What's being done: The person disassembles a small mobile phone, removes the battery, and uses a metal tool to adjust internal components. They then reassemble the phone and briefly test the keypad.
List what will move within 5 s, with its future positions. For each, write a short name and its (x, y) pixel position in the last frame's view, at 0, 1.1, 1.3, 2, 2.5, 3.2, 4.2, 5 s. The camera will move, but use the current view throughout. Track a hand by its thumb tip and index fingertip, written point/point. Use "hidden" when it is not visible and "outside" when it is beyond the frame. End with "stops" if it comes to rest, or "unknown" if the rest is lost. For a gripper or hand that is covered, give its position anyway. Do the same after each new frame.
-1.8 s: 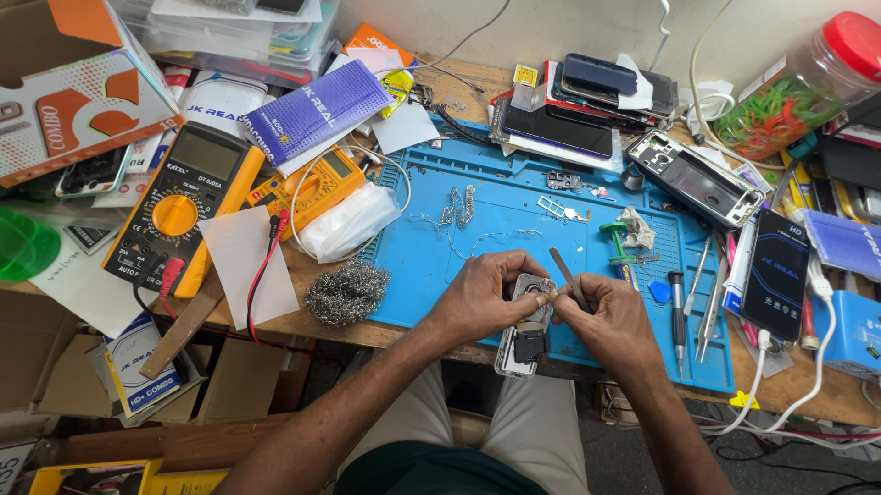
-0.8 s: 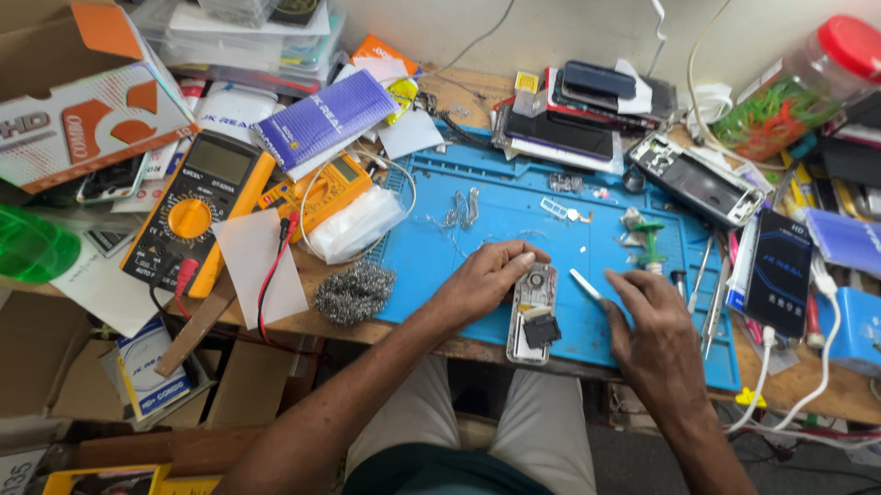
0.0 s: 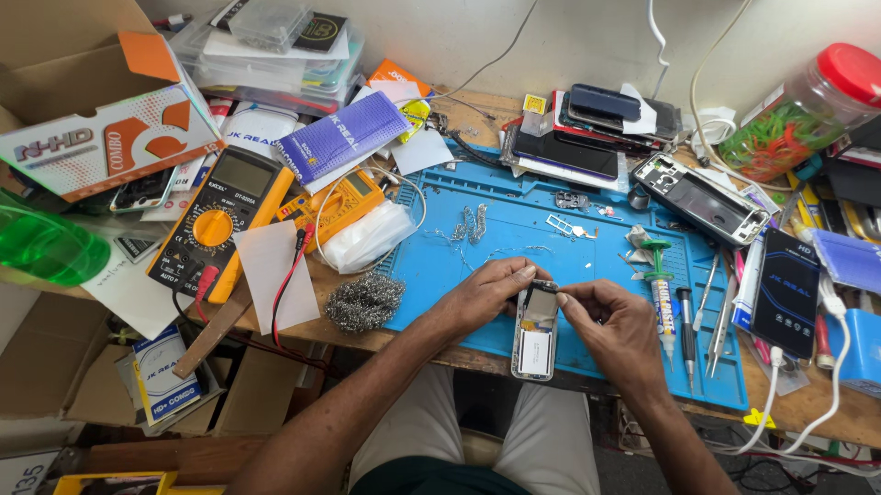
left hand: (531, 270)/(547, 287) (545, 293)/(551, 283) (549, 297)/(552, 287) (549, 290)/(550, 284) (542, 298)/(546, 284) (537, 303)/(540, 291) stops
right hand: (562, 300)/(562, 296) (565, 304)/(565, 284) (566, 304)/(565, 288) (559, 311)/(556, 291) (555, 311)/(555, 289) (558, 311)/(565, 283) (545, 376)/(544, 334) (561, 311)/(561, 286)

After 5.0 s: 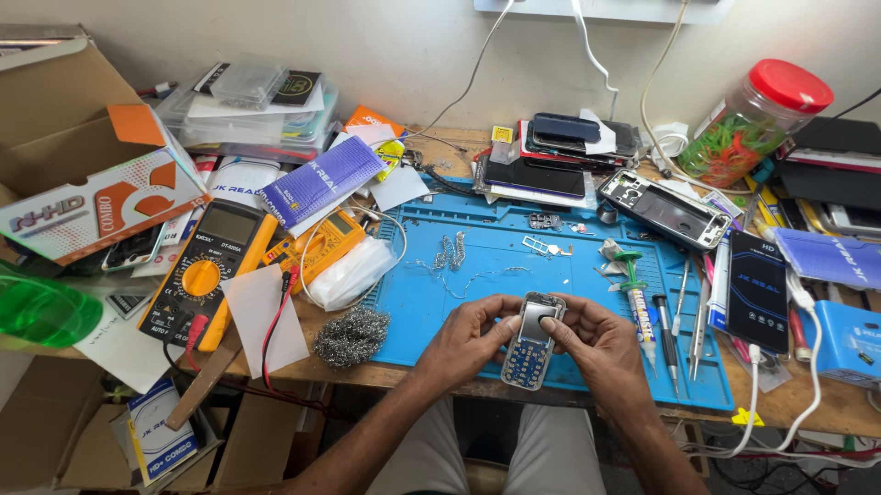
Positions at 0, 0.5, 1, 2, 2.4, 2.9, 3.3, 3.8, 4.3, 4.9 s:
small keypad phone body: (533, 341) (530, 341) (530, 342) (503, 333) stops
white keypad dome sheet: hidden hidden hidden outside outside outside outside outside outside (510, 272)
left hand: (520, 320)/(530, 308) (531, 318)/(529, 308) (520, 308)/(528, 309) (453, 318)/(446, 286) (467, 334)/(455, 299) (468, 338)/(455, 299) (470, 339)/(457, 300) (470, 346)/(458, 306) (471, 349)/(459, 306) (461, 325)/(459, 295)
right hand: (547, 325)/(546, 301) (544, 326)/(542, 297) (531, 313)/(536, 301) outside outside outside outside outside outside (538, 286)/(544, 267)

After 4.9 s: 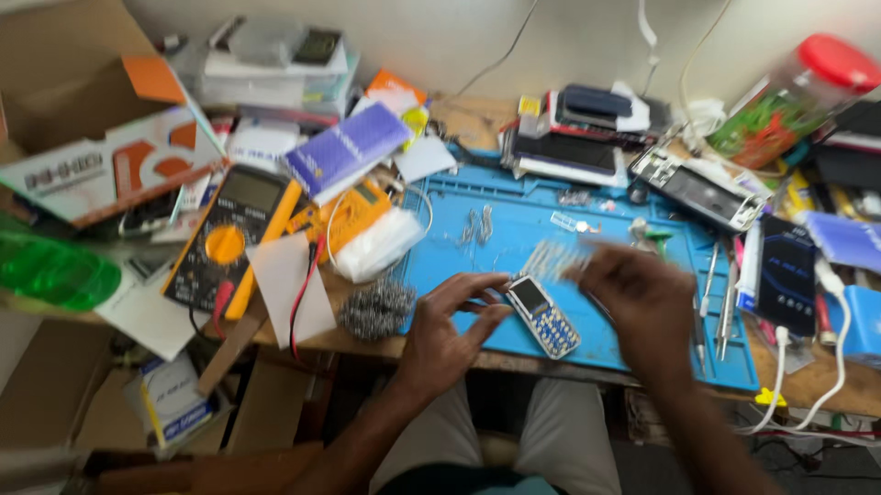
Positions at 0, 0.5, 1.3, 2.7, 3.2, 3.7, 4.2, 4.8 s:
white keypad dome sheet: (555, 260) (565, 321) (558, 326) (541, 330) stops
left hand: (505, 313)/(502, 282) (515, 317)/(522, 301) (513, 359)/(518, 343) (526, 386)/(540, 350) (530, 396)/(542, 356) (530, 395)/(542, 354) (526, 392)/(542, 353) (527, 387)/(543, 350)
right hand: (581, 274)/(587, 255) (582, 322)/(582, 314) (570, 323)/(569, 318) (558, 330)/(557, 324) (559, 332)/(557, 326) (559, 332)/(557, 327) (555, 331)/(557, 311) (555, 330)/(554, 308)

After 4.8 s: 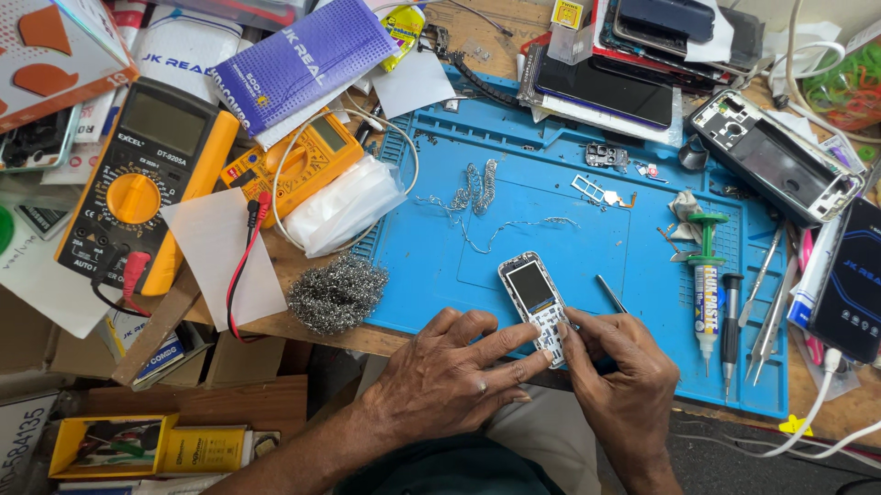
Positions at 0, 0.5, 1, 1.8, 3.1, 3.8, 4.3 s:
small keypad phone body: (537, 308) (534, 306) (539, 310) (577, 304) (581, 312) (562, 284) (524, 273)
white keypad dome sheet: (551, 334) (548, 332) (552, 333) (567, 329) (565, 336) (548, 303) (523, 293)
left hand: (518, 399)/(546, 360) (520, 399)/(544, 358) (520, 401)/(546, 361) (569, 329)/(558, 310) (565, 324)/(547, 320) (538, 328)/(542, 297) (453, 237)/(471, 204)
right hand: (565, 331)/(568, 305) (563, 329)/(566, 305) (566, 338)/(575, 303) (580, 327)/(578, 303) (582, 318)/(564, 309) (543, 316)/(547, 280) (534, 302)/(545, 264)

